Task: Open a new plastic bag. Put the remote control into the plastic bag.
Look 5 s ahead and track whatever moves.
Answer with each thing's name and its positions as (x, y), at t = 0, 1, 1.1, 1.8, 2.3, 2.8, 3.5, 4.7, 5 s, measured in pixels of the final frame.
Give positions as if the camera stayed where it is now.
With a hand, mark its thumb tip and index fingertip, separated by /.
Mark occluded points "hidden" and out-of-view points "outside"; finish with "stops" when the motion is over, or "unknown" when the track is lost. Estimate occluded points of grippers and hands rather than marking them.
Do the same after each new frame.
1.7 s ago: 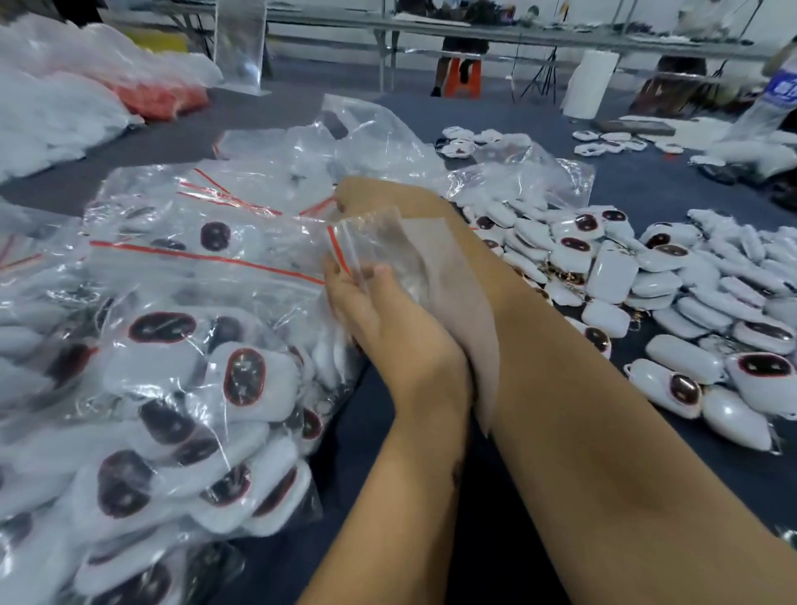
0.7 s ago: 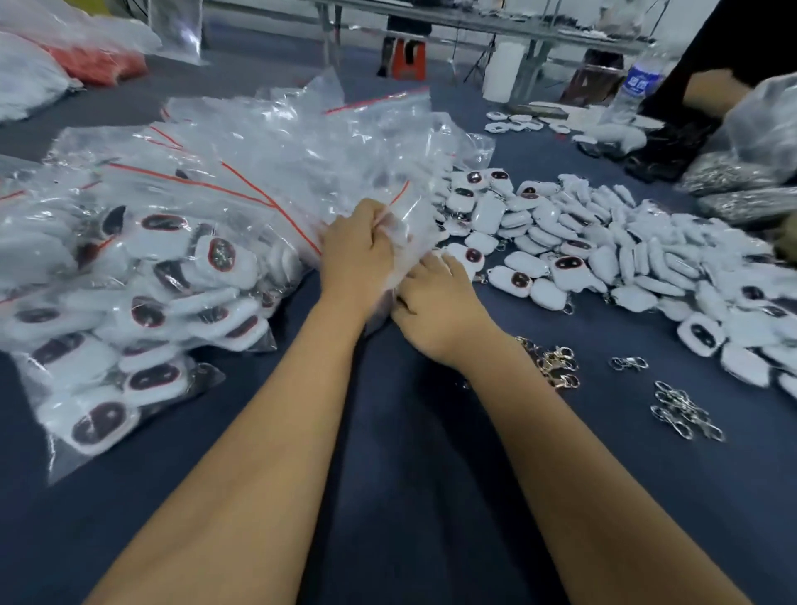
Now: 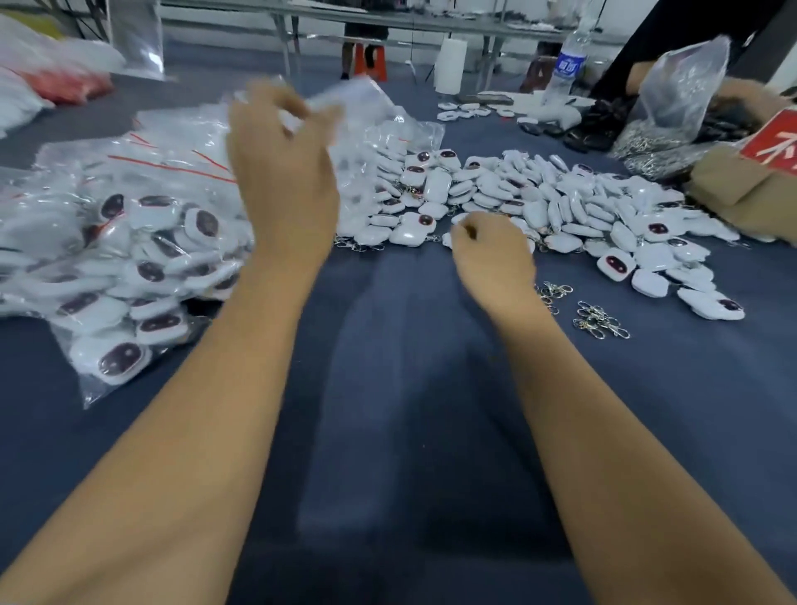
clear zip bag with red seal: (342, 156) (386, 200) (377, 202) (344, 220) (345, 234) (345, 234) (326, 232) (341, 234) (341, 234)
white remote without clasp: hidden hidden hidden (458, 241) (442, 253) (432, 228) (500, 233) (537, 268) (537, 268)
white keychain remote: hidden hidden hidden (411, 235) (411, 235) (411, 235) (411, 235) (429, 229) (423, 237)
left hand: (316, 110)/(317, 118) (396, 230)/(398, 232) (363, 205)/(365, 207) (376, 240)/(390, 229) (376, 256)/(398, 249) (407, 254)/(394, 225) (378, 242)/(367, 212) (384, 234)/(396, 219) (403, 235)/(420, 227)
right hand: (463, 231)/(455, 251) (427, 228)/(419, 232) (432, 232)/(427, 233) (454, 256)/(457, 220) (432, 261)/(439, 244) (421, 239)/(425, 226) (486, 242)/(487, 241) (428, 240)/(423, 219) (423, 238)/(415, 235)

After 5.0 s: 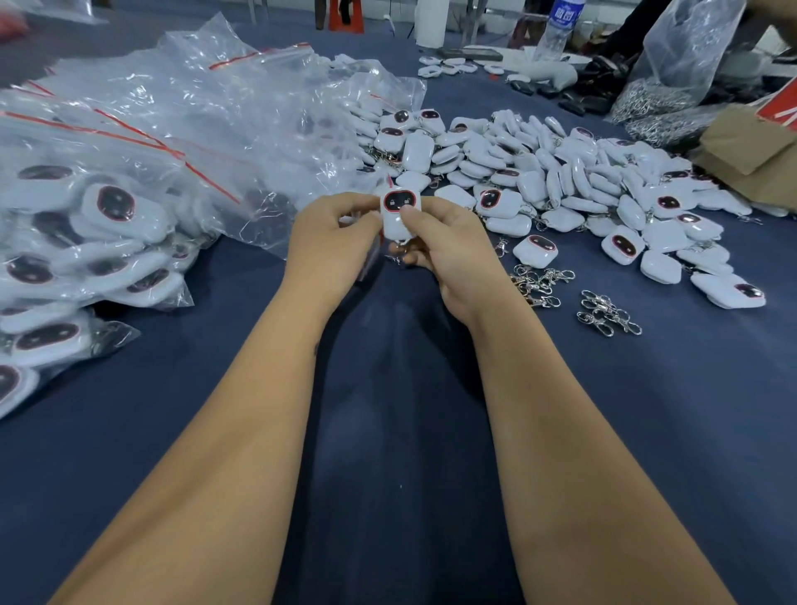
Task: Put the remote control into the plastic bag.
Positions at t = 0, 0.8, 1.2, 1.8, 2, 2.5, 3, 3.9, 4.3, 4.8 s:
white keychain remote: (400, 213) (400, 219) (400, 219) (403, 222) (401, 222) (397, 223) (437, 194) (389, 201) (348, 213) hidden
white keychain remote: (508, 225) (508, 225) (508, 225) (508, 225) (508, 225) (508, 225) (508, 225) (508, 225) (487, 224) (462, 224)
left hand: (375, 211)/(396, 201) (378, 229)/(386, 246) (386, 221)/(403, 203) (393, 222)/(406, 201) (392, 216)/(405, 202) (386, 218)/(396, 215) (376, 224)/(385, 180) (364, 197)/(373, 170) (321, 186)/(324, 154) (366, 226)/(386, 198)
right hand: (400, 214)/(389, 211) (402, 240)/(388, 221) (396, 236)/(386, 218) (408, 218)/(395, 210) (408, 219)/(394, 209) (403, 223)/(386, 212) (444, 193)/(436, 188) (376, 220)/(369, 224) (446, 221)/(465, 186) (455, 244)/(460, 213)

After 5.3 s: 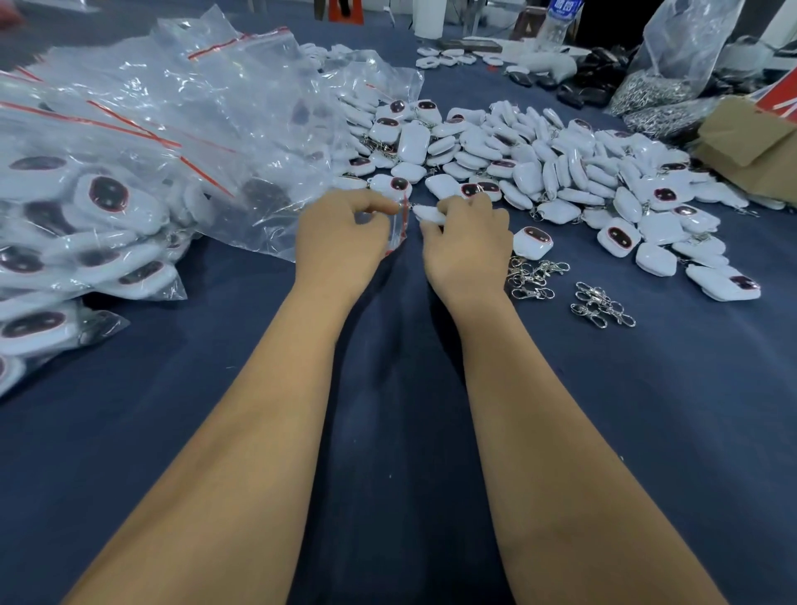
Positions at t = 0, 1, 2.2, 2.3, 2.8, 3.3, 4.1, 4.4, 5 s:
clear zip bag with red seal: (296, 212) (281, 218) (284, 213) (284, 213) (284, 213) (286, 212) (292, 207) (292, 203) (304, 225)
white keychain remote: (431, 215) (398, 206) (396, 210) (396, 210) (394, 210) (399, 206) (375, 193) (355, 196) hidden
white keychain remote: (473, 193) (473, 193) (473, 193) (473, 193) (473, 193) (473, 193) (473, 193) (457, 201) (427, 214)
left hand: (373, 222)/(406, 206) (365, 219)/(368, 233) (379, 200)/(376, 223) (382, 206)/(375, 235) (386, 201)/(392, 204) (375, 190)/(384, 192) (361, 182)/(369, 163) (309, 174)/(313, 153) (389, 220)/(413, 210)
right hand: (435, 214)/(444, 210) (399, 221)/(386, 208) (396, 203)/(399, 212) (395, 203)/(392, 211) (394, 204)/(393, 213) (398, 207)/(398, 209) (372, 208)/(381, 196) (431, 197)/(422, 184) (424, 215)/(427, 200)

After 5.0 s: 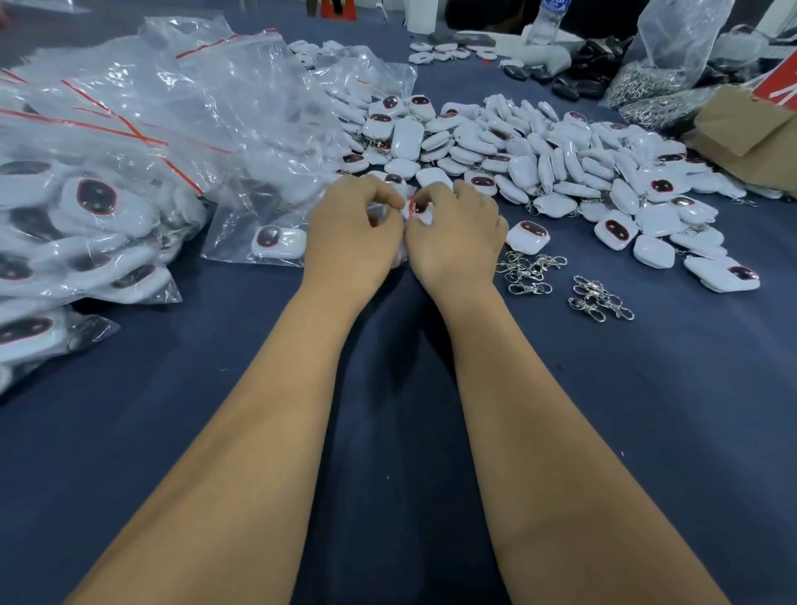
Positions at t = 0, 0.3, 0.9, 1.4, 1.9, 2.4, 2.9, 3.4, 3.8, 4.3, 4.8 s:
clear zip bag with red seal: (296, 225) (282, 223) (276, 224) (276, 224) (278, 224) (277, 226) (278, 226) (278, 226) (278, 225) (279, 223) (283, 216)
white keychain remote: (279, 242) (260, 240) (256, 240) (256, 240) (256, 239) (257, 240) (257, 240) (256, 240) (257, 240) (254, 241) (261, 241)
white keychain remote: (421, 211) (414, 218) (391, 198) (390, 202) (389, 203) (390, 202) (390, 203) (388, 203) (397, 200) (429, 168) (373, 188)
left hand: (383, 218)/(407, 207) (346, 224)/(380, 211) (359, 219)/(389, 199) (370, 212)/(371, 233) (374, 197)/(380, 221) (380, 193)/(391, 189) (380, 191)/(386, 190) (377, 191)/(379, 193) (368, 198)/(375, 180) (360, 212)/(365, 205) (363, 171)/(369, 167)
right hand: (419, 212)/(421, 197) (408, 221)/(418, 194) (390, 208)/(387, 191) (383, 207)/(379, 210) (387, 201)/(385, 208) (392, 197)/(398, 213) (391, 201)/(393, 203) (391, 205)/(380, 212) (398, 215)/(390, 207) (417, 187)/(419, 170) (376, 204)/(377, 227)

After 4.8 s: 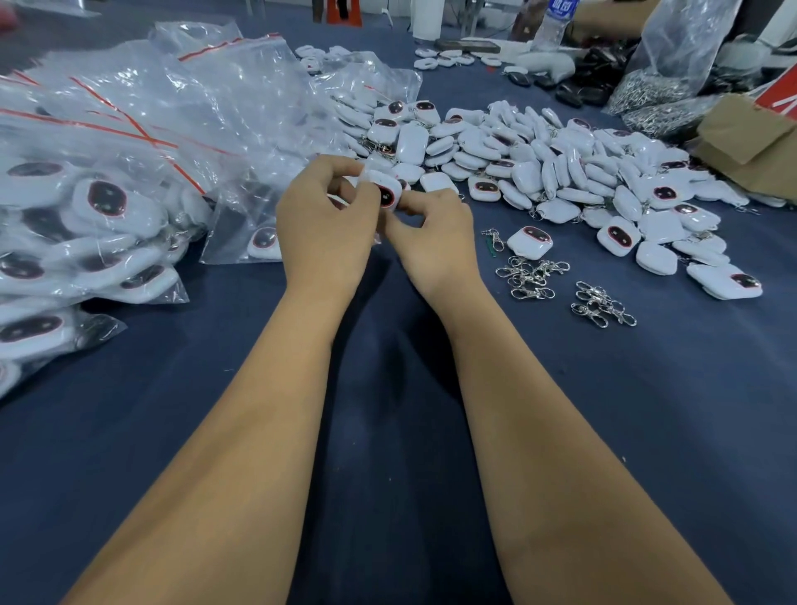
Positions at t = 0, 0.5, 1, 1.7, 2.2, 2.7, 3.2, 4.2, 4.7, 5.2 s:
clear zip bag with red seal: (289, 218) (299, 217) (300, 219) (298, 222) (297, 225) (294, 227) (298, 232) (283, 234) stops
white remote without clasp: hidden hidden hidden (615, 279) (623, 286) (632, 293) stops
white keychain remote: hidden hidden hidden hidden hidden (304, 219) (299, 235) stops
white keychain remote: (379, 192) (375, 187) (376, 175) hidden hidden hidden hidden hidden hidden hidden
white keychain remote: hidden hidden hidden hidden hidden (430, 189) (437, 177) (391, 202) (421, 188) (397, 202)
left hand: (369, 175)/(375, 171) (355, 172)/(368, 158) (371, 186)/(385, 158) (355, 214)/(364, 179) (356, 215)/(368, 181) (362, 214)/(377, 182) (405, 176)/(427, 178) (373, 202)/(402, 162) (387, 187)/(389, 179) (387, 196)/(405, 175)
right hand: (380, 208)/(382, 230) (370, 203)/(376, 200) (390, 211)/(376, 198) (518, 259)/(529, 274) (615, 150)/(630, 140) (416, 194)/(423, 165) (432, 165)/(422, 170) (387, 222)/(390, 205) (417, 185)/(414, 189) (387, 216)/(381, 208)

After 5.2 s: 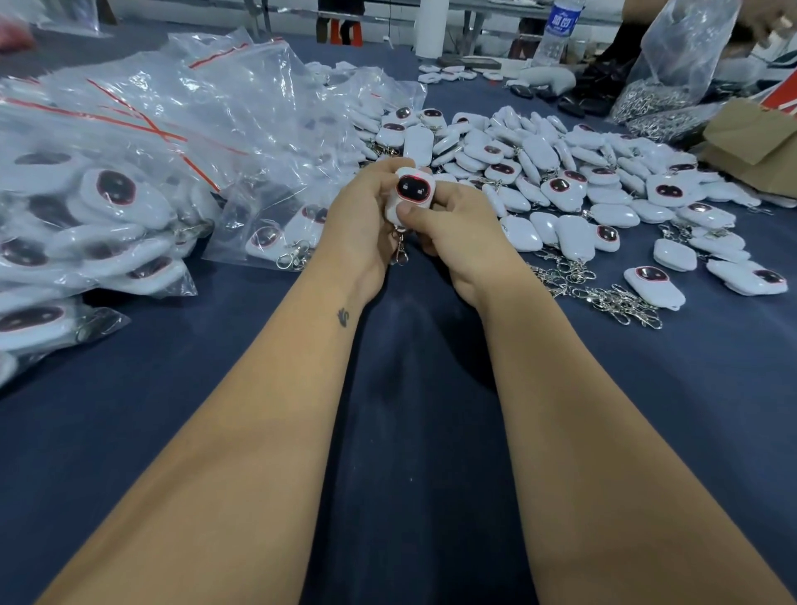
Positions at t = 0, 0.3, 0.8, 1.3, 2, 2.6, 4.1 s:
white keychain remote: (410, 197) (404, 197) (408, 200) (408, 200) (448, 176) (450, 164) (315, 236)
left hand: (399, 190)/(418, 168) (398, 192)/(419, 171) (405, 197)/(427, 185) (410, 200)/(425, 186) (345, 149)/(361, 135) (379, 221)/(381, 202) (398, 187)/(419, 164)
right hand: (399, 212)/(393, 204) (403, 203)/(396, 201) (412, 193)/(401, 190) (408, 194)/(401, 192) (454, 180)/(454, 176) (455, 169)/(451, 163) (461, 175)/(450, 208)

